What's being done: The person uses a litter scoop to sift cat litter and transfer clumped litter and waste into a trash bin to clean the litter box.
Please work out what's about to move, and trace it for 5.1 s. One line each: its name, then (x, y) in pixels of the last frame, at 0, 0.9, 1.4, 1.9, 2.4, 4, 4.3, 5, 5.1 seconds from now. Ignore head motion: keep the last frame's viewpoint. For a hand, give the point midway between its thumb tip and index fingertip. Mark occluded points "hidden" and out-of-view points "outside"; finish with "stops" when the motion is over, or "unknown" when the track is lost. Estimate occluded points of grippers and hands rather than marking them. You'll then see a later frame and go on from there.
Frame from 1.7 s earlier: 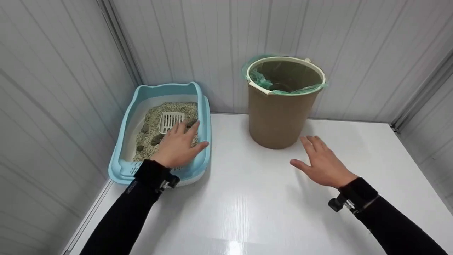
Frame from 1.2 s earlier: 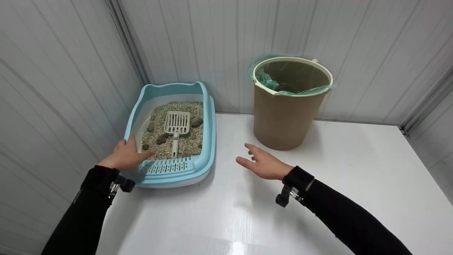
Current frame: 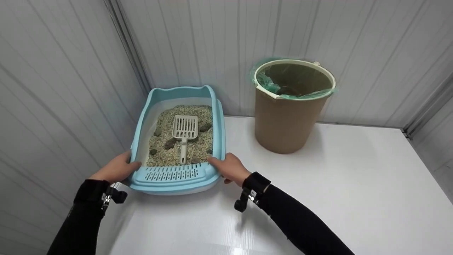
light blue litter box: (180, 140) (175, 139) stops
white slotted litter scoop: (185, 132) (185, 132) (185, 132) (185, 132) (183, 130) (186, 134) (177, 140) (167, 145) (168, 143)
left hand: (138, 157) (137, 154) (135, 144) (139, 144) stops
right hand: (212, 160) (211, 162) (213, 161) (200, 146) (177, 156) (188, 125) (184, 130) (172, 146) (171, 147)

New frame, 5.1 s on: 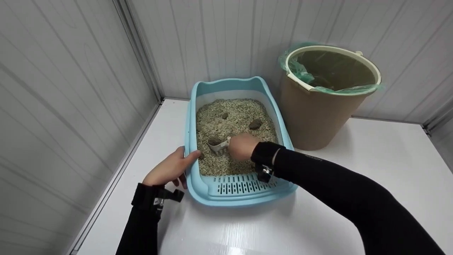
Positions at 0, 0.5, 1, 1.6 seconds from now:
white slotted litter scoop: (220, 145) (218, 141) (219, 131) hidden
large gray-brown litter clump: (214, 141) (211, 137) (212, 131) hidden
right hand: (234, 151) (228, 146) (229, 143) unknown

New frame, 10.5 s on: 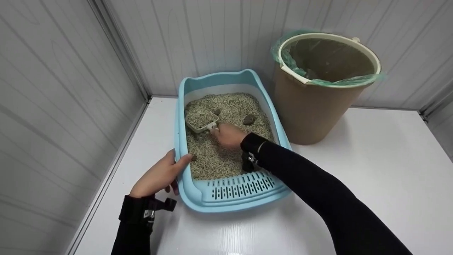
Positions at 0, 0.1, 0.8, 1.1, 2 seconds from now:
white slotted litter scoop: (203, 123) (203, 121) (207, 114) (209, 105) (223, 97)
right hand: (214, 135) (213, 134) (217, 130) (217, 123) (231, 117)

